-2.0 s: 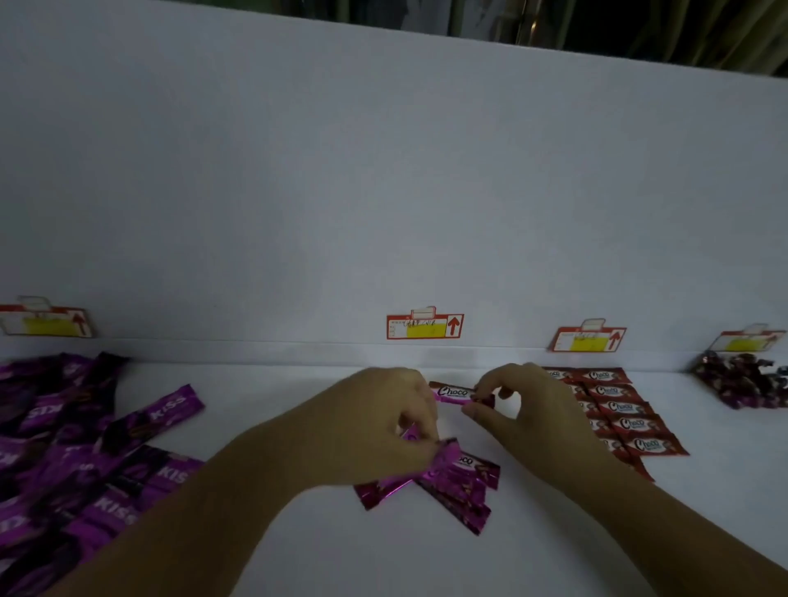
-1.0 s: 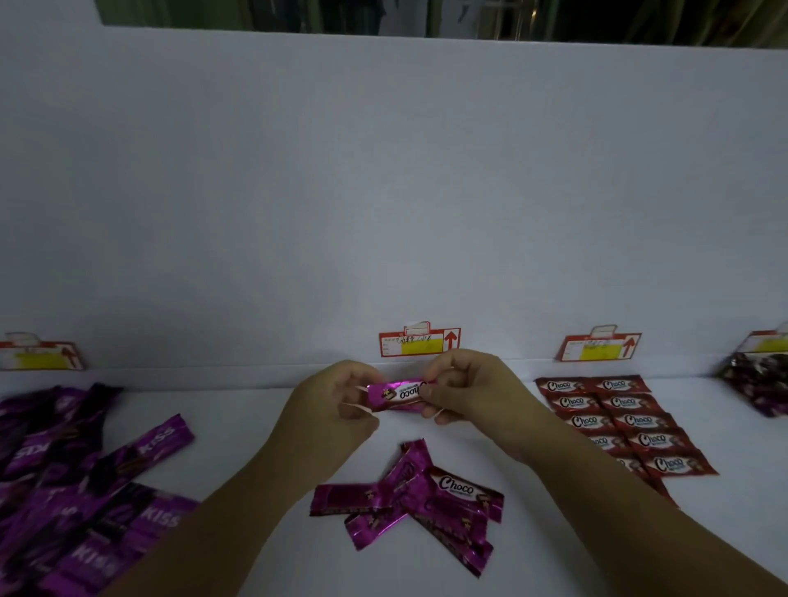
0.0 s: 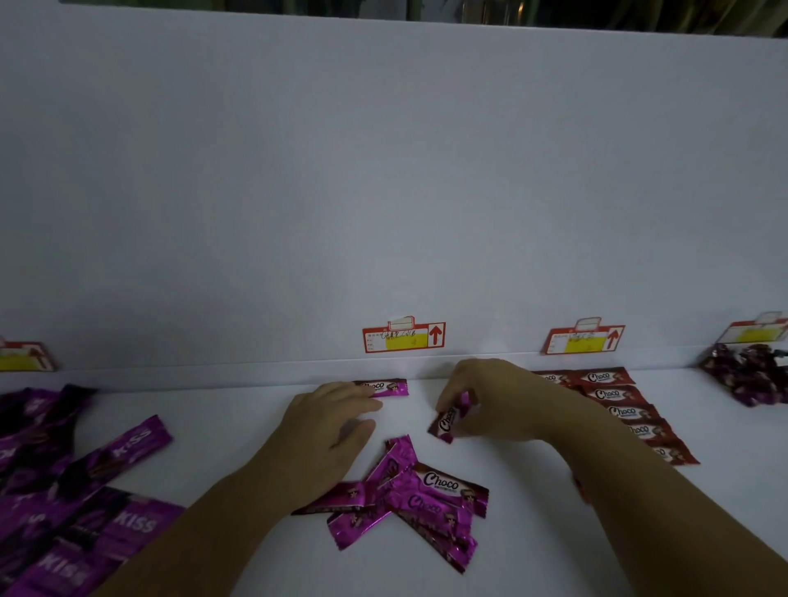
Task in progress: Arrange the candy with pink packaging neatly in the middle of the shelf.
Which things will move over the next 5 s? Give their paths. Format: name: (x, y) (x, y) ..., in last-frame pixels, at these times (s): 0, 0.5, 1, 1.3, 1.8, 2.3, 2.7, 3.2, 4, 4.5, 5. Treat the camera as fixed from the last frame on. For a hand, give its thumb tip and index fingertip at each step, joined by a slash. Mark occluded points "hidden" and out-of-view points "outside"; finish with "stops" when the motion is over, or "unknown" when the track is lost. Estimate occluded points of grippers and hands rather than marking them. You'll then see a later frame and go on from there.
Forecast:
pink Choco candy bar: (451, 417) (438, 401) (424, 391) stops
pink Choco candy bar: (449, 486) (449, 486) (449, 486) (449, 486) (447, 487) (470, 439) (445, 438) (449, 435) (455, 430) (440, 400) (427, 403)
pink Choco candy bar: hidden hidden hidden hidden hidden (401, 477) (396, 470) (408, 434) (383, 414) (380, 405) (374, 403)
left hand: (371, 411)/(383, 388) (373, 414)/(387, 388) (375, 415)/(389, 390) (373, 414)/(387, 390) (396, 470)/(387, 442) (425, 469)/(413, 446) (380, 438)/(385, 437) (383, 426)/(388, 419) (425, 467)/(424, 409) (426, 482)/(424, 414) (426, 477)/(417, 407)
right hand: (442, 423)/(431, 408) (423, 394)/(426, 389) (426, 380)/(415, 379) (423, 391)/(409, 376) (436, 488)/(436, 461) (456, 436)/(454, 428) (430, 433)/(432, 429) (406, 422)/(388, 407) (450, 448)/(453, 424) (441, 405)/(429, 394) (433, 409)/(419, 406)

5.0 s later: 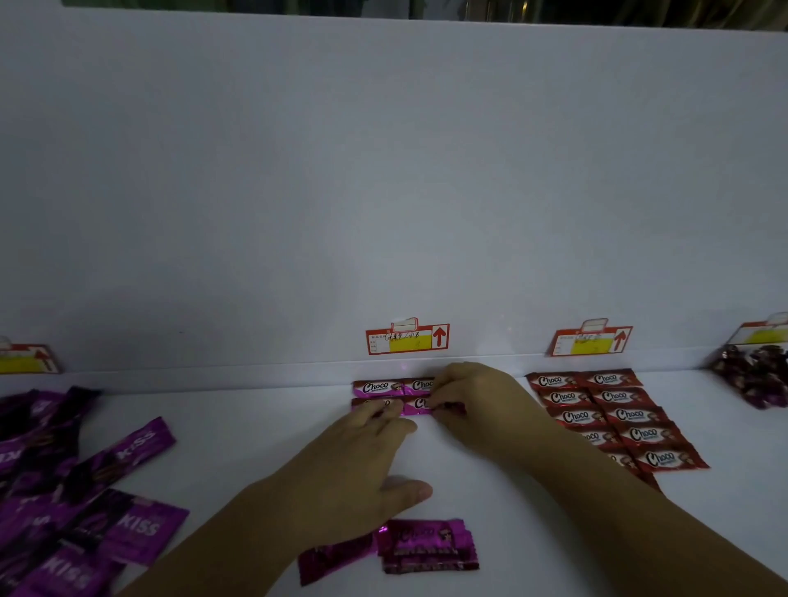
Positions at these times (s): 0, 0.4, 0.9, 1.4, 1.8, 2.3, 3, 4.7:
pink Choco candy bar: (349, 487) (349, 487) (349, 487) (348, 489) (340, 463) (354, 461) (387, 456) (377, 427)
pink Choco candy bar: (424, 535) (424, 535) (424, 535) (424, 523) (425, 506) (458, 459) (460, 457) (432, 424)
left hand: (431, 481)/(421, 410) (429, 471)/(428, 412) (360, 476)/(354, 448) (375, 472)/(340, 457) (342, 436)/(353, 441) (348, 457)/(386, 402) (381, 469)/(419, 436) (381, 492)/(425, 422)
right hand: (437, 411)/(423, 408) (434, 404)/(422, 400) (407, 460)/(404, 452) (421, 518)/(407, 502) (415, 515)/(418, 496) (444, 443)/(442, 445) (450, 465)/(448, 441) (429, 426)/(416, 413)

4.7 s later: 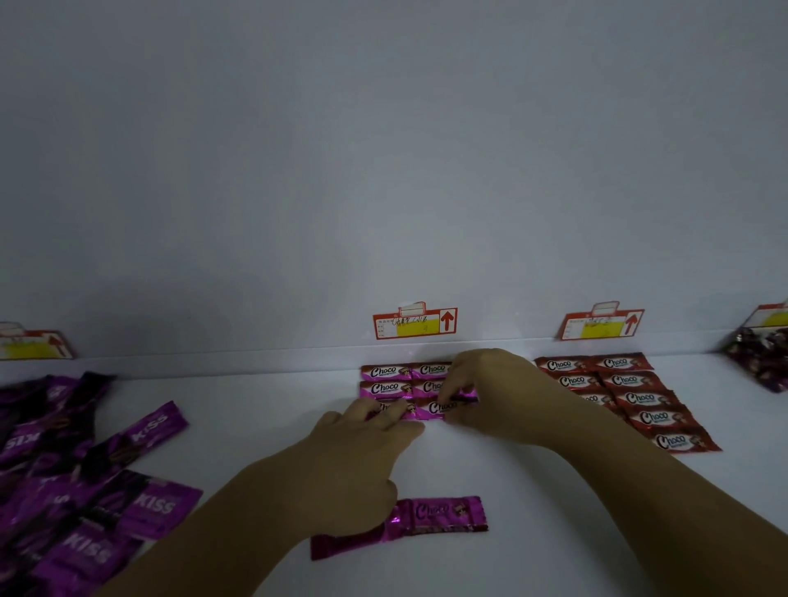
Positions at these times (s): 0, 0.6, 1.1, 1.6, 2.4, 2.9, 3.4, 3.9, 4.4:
pink Choco candy bar: (447, 515) (436, 500) (437, 473) (437, 473) (483, 445) (474, 452) (445, 432) stops
pink Choco candy bar: (357, 534) (358, 531) (372, 463) (414, 433) (424, 459) (394, 434) (387, 432) stops
pink Choco candy bar: (315, 512) (315, 512) (315, 512) (315, 512) (315, 512) (315, 512) (315, 512) (315, 512) (310, 487)
left hand: (389, 474)/(433, 405) (373, 467)/(391, 440) (368, 439)/(376, 443) (418, 406)/(425, 405) (457, 535)/(449, 459) (437, 511)/(419, 447) (439, 504)/(423, 447) (330, 446)/(343, 388) (303, 438)/(318, 429)
right hand: (437, 409)/(424, 397) (429, 496)/(441, 488) (426, 436)/(413, 438) (421, 400)/(426, 390) (469, 447)/(467, 431) (459, 454)/(457, 432) (439, 435)/(429, 422) (447, 419)/(437, 405) (443, 397)/(442, 398)

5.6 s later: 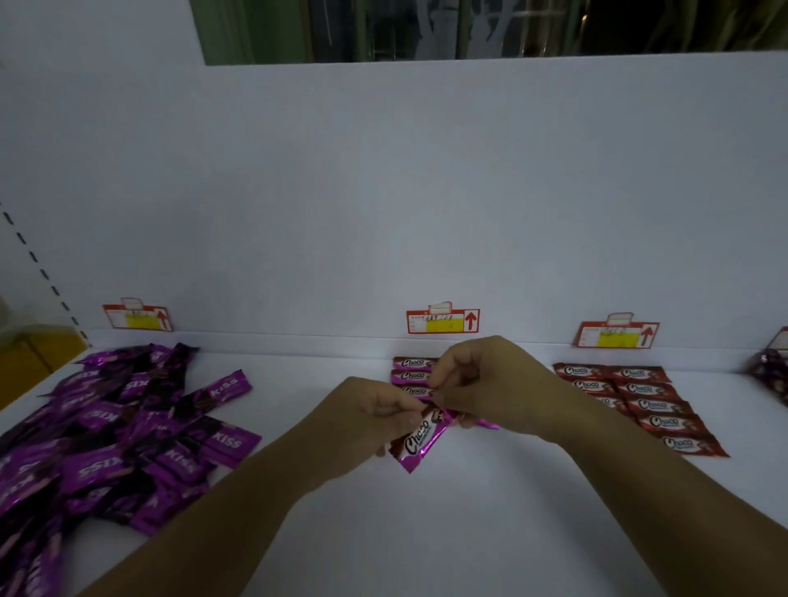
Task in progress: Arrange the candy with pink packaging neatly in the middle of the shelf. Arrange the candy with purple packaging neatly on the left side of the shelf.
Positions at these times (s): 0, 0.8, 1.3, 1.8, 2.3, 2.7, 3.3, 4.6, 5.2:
pile of purple KISS candy packets: (117, 449) (117, 449) (117, 449) (117, 449) (117, 449) (117, 449) (4, 458) (53, 398) (133, 434)
left hand: (423, 410)/(429, 412) (462, 495)/(460, 424) (458, 492)/(458, 435) (453, 475)/(458, 426) (340, 449)/(353, 439) (88, 568)/(94, 487) (77, 576)/(136, 457) (93, 398)/(119, 390) (141, 469)/(193, 391)
right hand: (430, 394)/(428, 394) (464, 386)/(464, 379) (469, 410)/(458, 407) (465, 395)/(459, 395) (421, 412)/(417, 416) (309, 565)/(287, 478) (128, 423)/(156, 390) (147, 399)/(170, 374) (175, 440)/(182, 398)

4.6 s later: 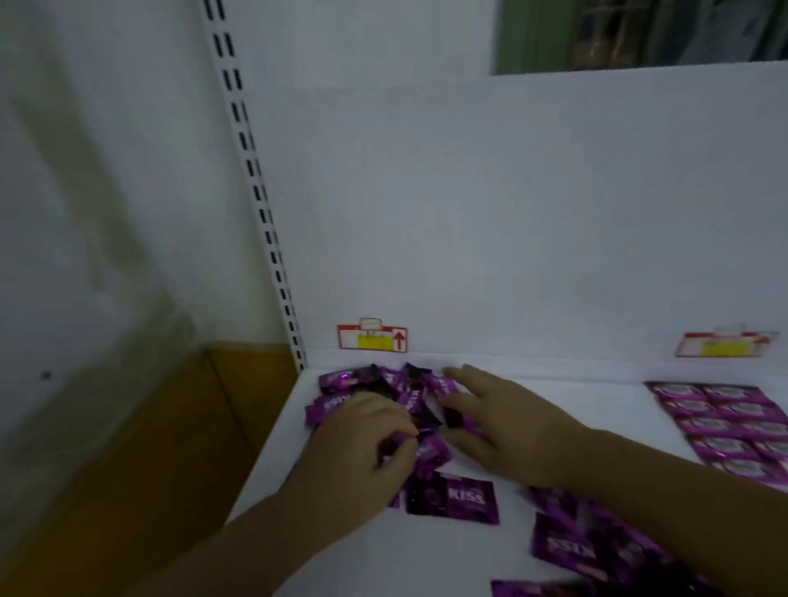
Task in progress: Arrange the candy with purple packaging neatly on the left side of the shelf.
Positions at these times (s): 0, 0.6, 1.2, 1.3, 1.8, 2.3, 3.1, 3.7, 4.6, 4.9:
purple KISS candy packet: (348, 378) (348, 378) (355, 381) (352, 382) (343, 384) (348, 384) (326, 374) stops
purple KISS candy packet: hidden (394, 391) (394, 391) (392, 392) (394, 394) (403, 388) (379, 374) stops
purple KISS candy packet: hidden hidden hidden hidden hidden hidden hidden hidden (435, 405) (430, 386)
pile of purple KISS candy packets: (412, 437) (534, 487) (492, 460) stops
left hand: (418, 434)/(424, 423) (511, 517)/(475, 421) (373, 394)/(365, 366) (360, 388)/(361, 365) (334, 404)/(358, 385) (345, 409)/(355, 368) (351, 397)/(347, 357) (350, 397)/(351, 354) (420, 398)/(430, 409) (407, 387)/(417, 386)
right hand: (444, 431)/(436, 401) (503, 480)/(464, 428) (406, 398)/(392, 382) (372, 399)/(381, 384) (395, 393)/(390, 387) (401, 393)/(392, 383) (407, 414)/(401, 398) (396, 374)/(386, 368) (493, 423)/(486, 392) (464, 368)/(469, 364)

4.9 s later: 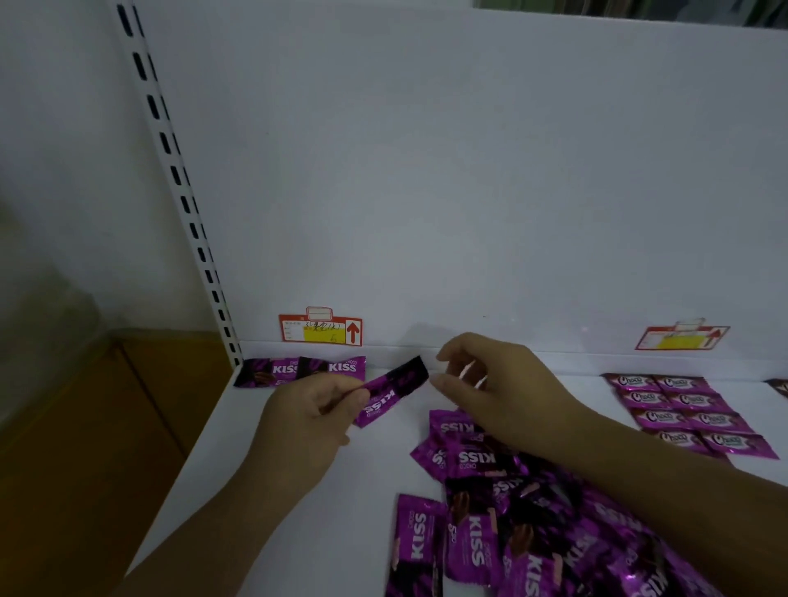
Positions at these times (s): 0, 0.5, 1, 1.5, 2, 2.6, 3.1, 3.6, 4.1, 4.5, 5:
purple KISS candy packet: (390, 390) (401, 390) (385, 384) (401, 374) (383, 373) stops
purple KISS candy packet: (480, 459) (480, 459) (480, 459) (480, 459) (480, 459) (492, 450) (572, 380) (525, 387) (493, 404) (445, 375) (447, 380)
pile of purple KISS candy packets: (548, 523) (548, 523) (548, 523) (548, 523) (548, 523) (548, 523) (636, 539) (665, 560) (579, 535) stops
left hand: (364, 391)/(375, 392) (404, 420)/(411, 393) (400, 425)/(413, 405) (369, 396)/(353, 346) (366, 398)/(350, 345) (442, 471)/(453, 411) (542, 456)/(554, 411) (529, 509)/(534, 450) (435, 409)/(433, 371) (425, 411)/(409, 365) (414, 408)/(435, 394)
right hand: (430, 370)/(435, 364) (424, 391)/(418, 360) (373, 416)/(401, 399) (409, 388)/(397, 373) (397, 392)/(397, 387) (495, 476)/(479, 422) (568, 393)/(558, 345) (536, 386)/(542, 373) (499, 411)/(493, 404) (459, 399)/(463, 385) (481, 382)/(469, 371)

